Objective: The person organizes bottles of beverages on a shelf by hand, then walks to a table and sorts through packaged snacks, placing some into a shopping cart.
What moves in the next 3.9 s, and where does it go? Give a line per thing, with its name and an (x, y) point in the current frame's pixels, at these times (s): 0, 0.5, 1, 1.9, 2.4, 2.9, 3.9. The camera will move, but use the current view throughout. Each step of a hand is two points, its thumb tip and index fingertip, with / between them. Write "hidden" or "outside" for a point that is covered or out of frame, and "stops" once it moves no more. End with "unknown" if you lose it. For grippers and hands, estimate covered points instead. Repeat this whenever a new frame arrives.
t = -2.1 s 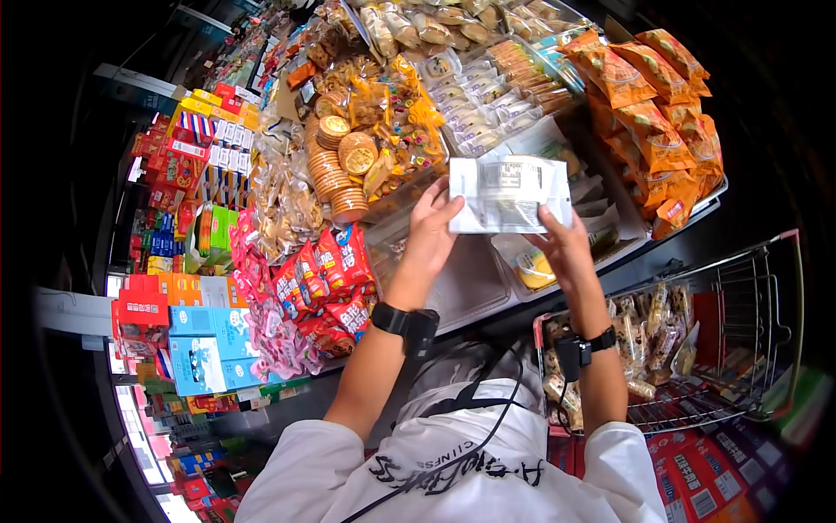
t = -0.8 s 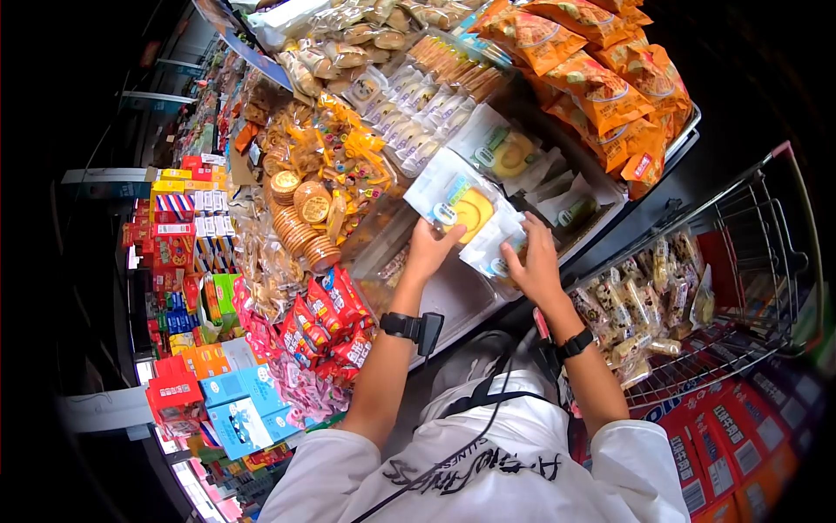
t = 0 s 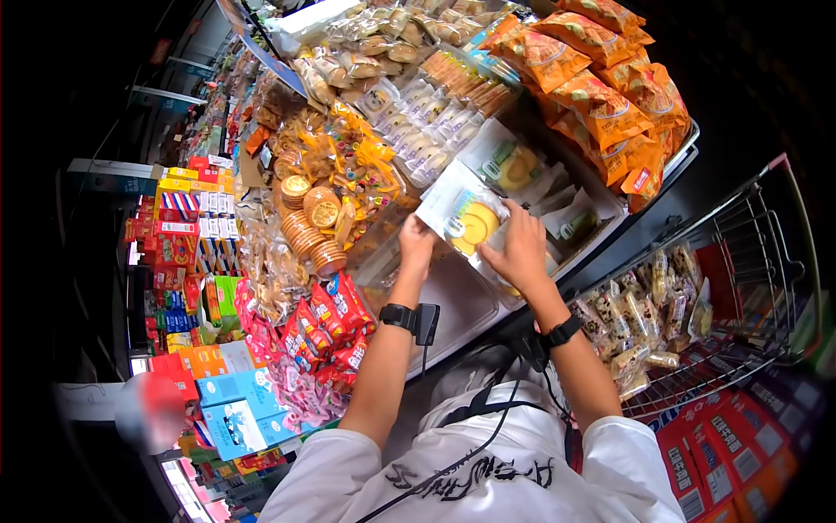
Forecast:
packet of green swirl cake: (700, 314) (700, 314) (700, 314) (701, 315) (708, 300) (525, 212) (534, 172)
left hand: (438, 225)/(426, 205) (398, 209)/(407, 204) (441, 227)/(409, 209) (427, 274)/(405, 257) (452, 270)/(431, 250) (497, 218)/(493, 197) (507, 163)/(498, 145)
right hand: (485, 243)/(505, 205) (493, 249)/(523, 205) (677, 307)/(708, 311) (702, 334)/(691, 341) (715, 317)/(712, 316) (572, 245)/(566, 226) (699, 303)/(699, 305)

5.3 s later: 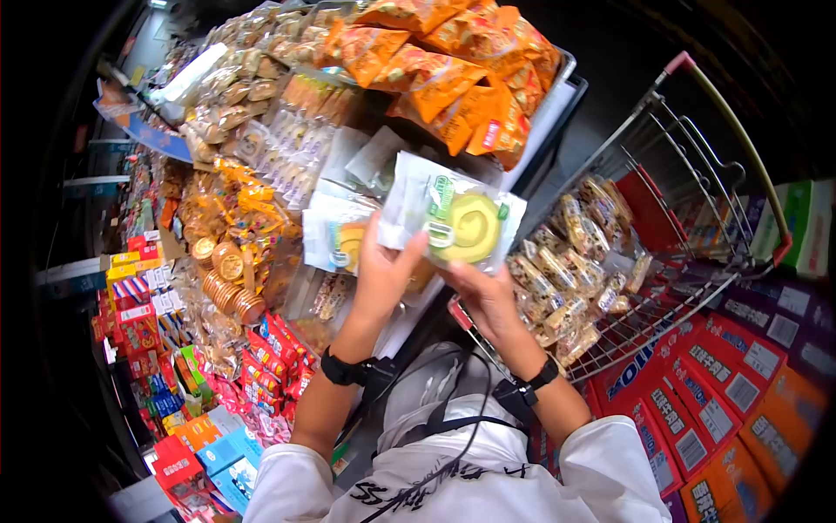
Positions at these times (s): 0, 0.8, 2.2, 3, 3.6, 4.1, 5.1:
packet of green swirl cake: (453, 216) (417, 179) (385, 171) (400, 174) (393, 163) (379, 166) (365, 178)
left hand: (424, 237)/(409, 209) (390, 175)/(380, 166) (367, 187)/(359, 179) (396, 196)/(384, 176) (365, 156)/(365, 153) (352, 159)/(343, 156) (304, 258)/(298, 252)
right hand: (454, 263)/(463, 231) (414, 214)/(434, 196) (380, 186)/(393, 189) (405, 162)/(408, 162) (404, 199)/(434, 167) (432, 208)/(455, 187) (573, 251)/(592, 251)

